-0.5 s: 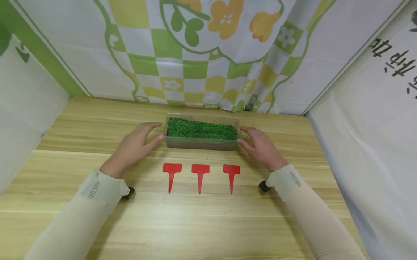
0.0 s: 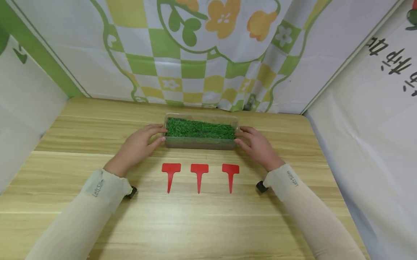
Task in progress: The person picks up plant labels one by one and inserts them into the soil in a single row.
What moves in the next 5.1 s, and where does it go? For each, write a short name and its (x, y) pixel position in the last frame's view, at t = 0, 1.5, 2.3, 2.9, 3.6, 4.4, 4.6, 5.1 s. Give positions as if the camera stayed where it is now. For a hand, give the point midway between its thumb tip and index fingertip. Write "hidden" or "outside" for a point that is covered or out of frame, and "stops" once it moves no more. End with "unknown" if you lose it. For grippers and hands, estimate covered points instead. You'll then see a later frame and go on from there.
left hand: (162, 135) (160, 143) (162, 133) stops

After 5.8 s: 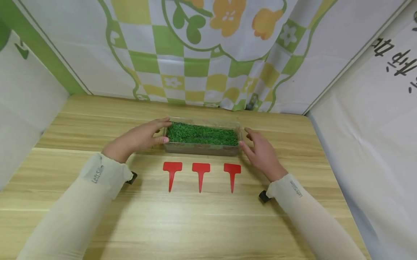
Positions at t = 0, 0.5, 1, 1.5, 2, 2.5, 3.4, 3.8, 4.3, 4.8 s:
red T-shaped plant label: (232, 173) (232, 173) (232, 173) (231, 172) (234, 172) (233, 169) (234, 131) (232, 129) (228, 133) (227, 133)
right hand: (235, 136) (229, 165) (226, 170) (224, 172) (225, 173) (227, 161) (232, 127) (228, 125) (223, 129) (222, 129)

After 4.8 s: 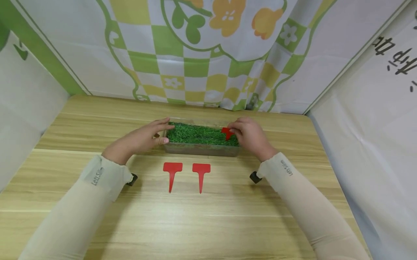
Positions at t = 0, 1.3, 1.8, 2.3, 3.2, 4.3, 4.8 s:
red T-shaped plant label: (201, 173) (201, 173) (201, 173) (200, 172) (201, 171) (202, 153) (206, 130)
right hand: (223, 130) (205, 161) (192, 176) (190, 177) (193, 173) (198, 147) (206, 124)

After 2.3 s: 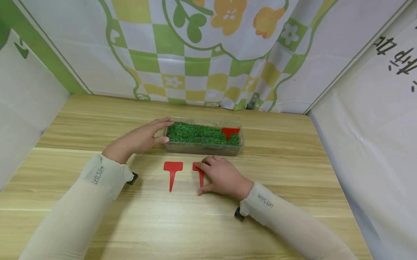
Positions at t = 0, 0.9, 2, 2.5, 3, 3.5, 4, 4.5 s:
red T-shaped plant label: (200, 171) (201, 170) (203, 153) (207, 130) (208, 127) (206, 131) stops
right hand: (191, 176) (193, 172) (199, 147) (207, 123) (204, 122) (200, 127) (199, 129) (195, 132)

